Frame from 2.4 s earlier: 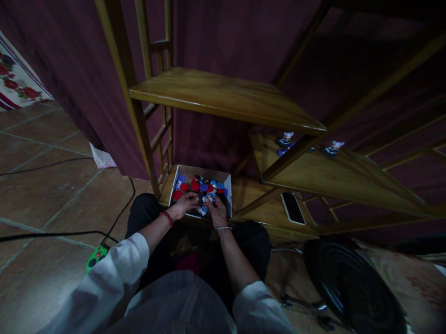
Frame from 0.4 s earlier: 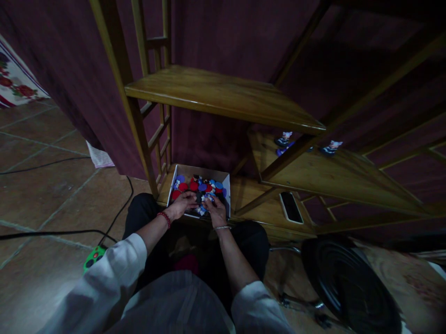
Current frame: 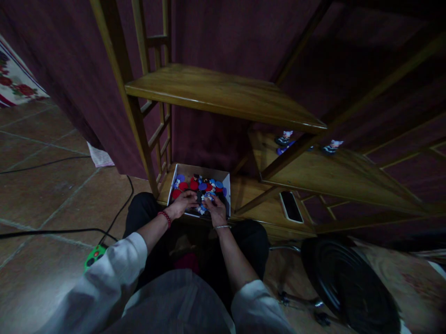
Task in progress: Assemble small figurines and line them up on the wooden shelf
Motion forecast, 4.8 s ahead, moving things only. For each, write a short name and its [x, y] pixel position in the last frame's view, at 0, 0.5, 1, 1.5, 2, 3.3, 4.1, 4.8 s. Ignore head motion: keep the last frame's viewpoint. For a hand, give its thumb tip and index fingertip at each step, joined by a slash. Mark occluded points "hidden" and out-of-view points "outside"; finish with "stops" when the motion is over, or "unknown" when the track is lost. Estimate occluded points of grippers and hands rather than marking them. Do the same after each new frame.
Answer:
right hand: [206, 198]/[207, 194] [204, 198]/[207, 195] [203, 200]/[205, 196] [203, 199]/[204, 196] [202, 198]/[202, 194] stops

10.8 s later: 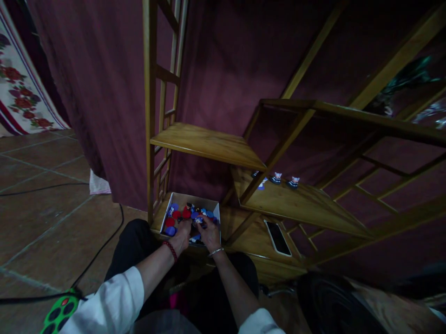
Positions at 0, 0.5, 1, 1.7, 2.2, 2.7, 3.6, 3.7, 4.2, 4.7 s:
blue and white figurine: [199, 220] [197, 220] [201, 223] [202, 221] [202, 220] [203, 218] [207, 221] [208, 221] [221, 222] [243, 224]
black round figurine base: [194, 225] [192, 225] [197, 228] [198, 228] [199, 228] [200, 227] [204, 230] [204, 229] [215, 230] [236, 229]
left hand: [192, 220]/[194, 219] [192, 221]/[193, 220] [195, 222]/[197, 221] [196, 224]/[198, 221] [196, 222]/[198, 220] [198, 222]/[199, 220] [202, 224]/[204, 222] [202, 224]/[204, 222] [213, 227]/[216, 224] [231, 234]/[234, 227]
right hand: [198, 223]/[196, 217] [195, 224]/[193, 218] [199, 227]/[197, 220] [202, 225]/[202, 218] [204, 224]/[204, 217] [205, 222]/[205, 216] [207, 224]/[206, 222] [208, 224]/[207, 221] [219, 226]/[218, 223] [242, 229]/[240, 226]

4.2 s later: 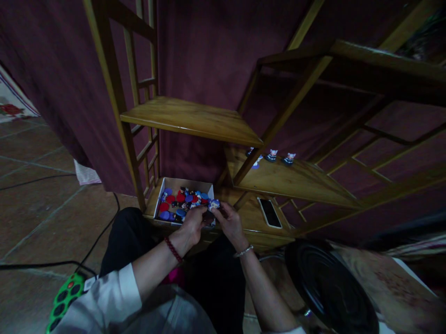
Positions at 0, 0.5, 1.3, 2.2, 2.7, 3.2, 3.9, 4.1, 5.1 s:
blue and white figurine: [215, 204] [237, 205] [266, 200] [287, 189] [287, 181] [286, 173] [289, 173] [287, 174] [261, 198]
black round figurine base: [209, 212] [230, 210] [258, 205] [278, 193] [281, 186] [280, 179] [281, 178] [280, 178] [255, 205]
left hand: [207, 209]/[210, 207] [225, 216]/[228, 209] [252, 213]/[255, 204] [276, 202]/[276, 193] [285, 197]/[284, 187] [286, 189]/[284, 179] [284, 185]/[284, 177] [283, 183]/[285, 176] [255, 203]/[256, 198]
right hand: [212, 209]/[212, 205] [235, 210]/[234, 206] [264, 207]/[262, 201] [284, 194]/[282, 189] [285, 185]/[283, 183] [283, 177]/[282, 175] [287, 176]/[285, 175] [285, 178]/[283, 176] [261, 204]/[257, 196]

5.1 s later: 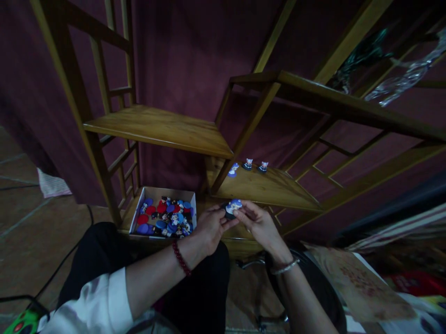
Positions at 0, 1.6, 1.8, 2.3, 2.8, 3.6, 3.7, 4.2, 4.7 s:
blue and white figurine: [234, 206] [169, 219] [166, 220] [165, 220] stops
black round figurine base: [229, 213] [164, 227] [162, 227] [161, 225] stops
left hand: [229, 211]/[229, 207] [164, 225]/[165, 219] [164, 223]/[164, 217] unknown
right hand: [233, 212]/[231, 205] [167, 223]/[165, 217] [166, 224]/[162, 218] [165, 225]/[160, 219] [165, 223]/[160, 218] [164, 224]/[159, 221] stops

